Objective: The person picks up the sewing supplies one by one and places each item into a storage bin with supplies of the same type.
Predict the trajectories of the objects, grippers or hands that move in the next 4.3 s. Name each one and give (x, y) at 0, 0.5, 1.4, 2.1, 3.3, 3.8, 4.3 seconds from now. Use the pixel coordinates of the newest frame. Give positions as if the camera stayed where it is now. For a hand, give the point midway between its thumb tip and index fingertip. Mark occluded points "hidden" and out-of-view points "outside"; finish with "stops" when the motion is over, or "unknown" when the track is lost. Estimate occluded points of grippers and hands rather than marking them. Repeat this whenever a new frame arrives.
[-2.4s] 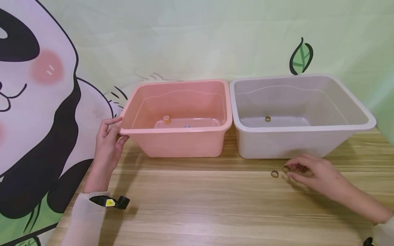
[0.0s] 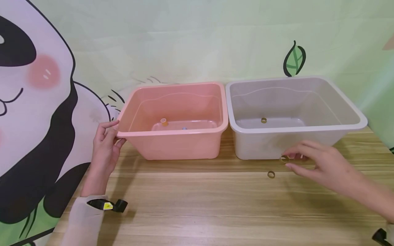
brass thimble ring: (284, 159) (286, 154) (289, 141) (288, 137) (288, 126) (291, 121) (290, 114)
right hand: (277, 159) (279, 154) (281, 142) (281, 138) (281, 129) (284, 124) (283, 118)

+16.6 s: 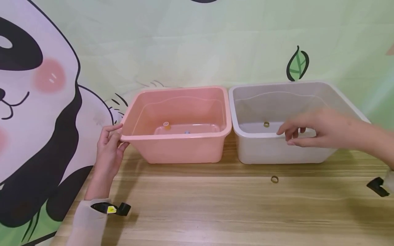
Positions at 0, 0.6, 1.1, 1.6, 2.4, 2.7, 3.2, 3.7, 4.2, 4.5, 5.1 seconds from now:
right hand: (276, 139) (271, 162) (275, 171) (275, 175) (269, 175) (267, 175) (265, 176) (265, 176) (266, 174) stops

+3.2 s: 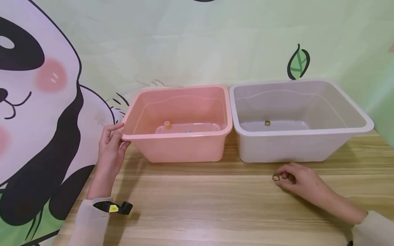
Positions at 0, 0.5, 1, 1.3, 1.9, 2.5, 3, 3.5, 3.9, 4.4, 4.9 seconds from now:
brass thimble ring: (276, 178) (275, 178) (277, 176) (276, 175) (274, 174) (274, 174) (274, 173) (274, 172) stops
right hand: (266, 175) (266, 175) (268, 172) (268, 172) (267, 171) (267, 171) (267, 170) (267, 169) stops

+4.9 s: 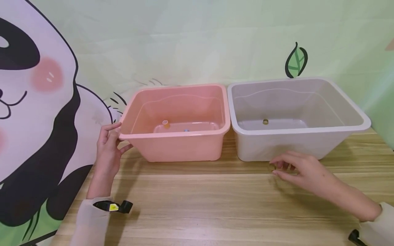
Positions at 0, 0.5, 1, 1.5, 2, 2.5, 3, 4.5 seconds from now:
brass thimble ring: (272, 167) (275, 163) (274, 158) (275, 153) (276, 148) (276, 141) (280, 132) (292, 116)
right hand: (265, 165) (268, 161) (267, 157) (268, 152) (269, 148) (269, 143) (273, 135) (285, 121)

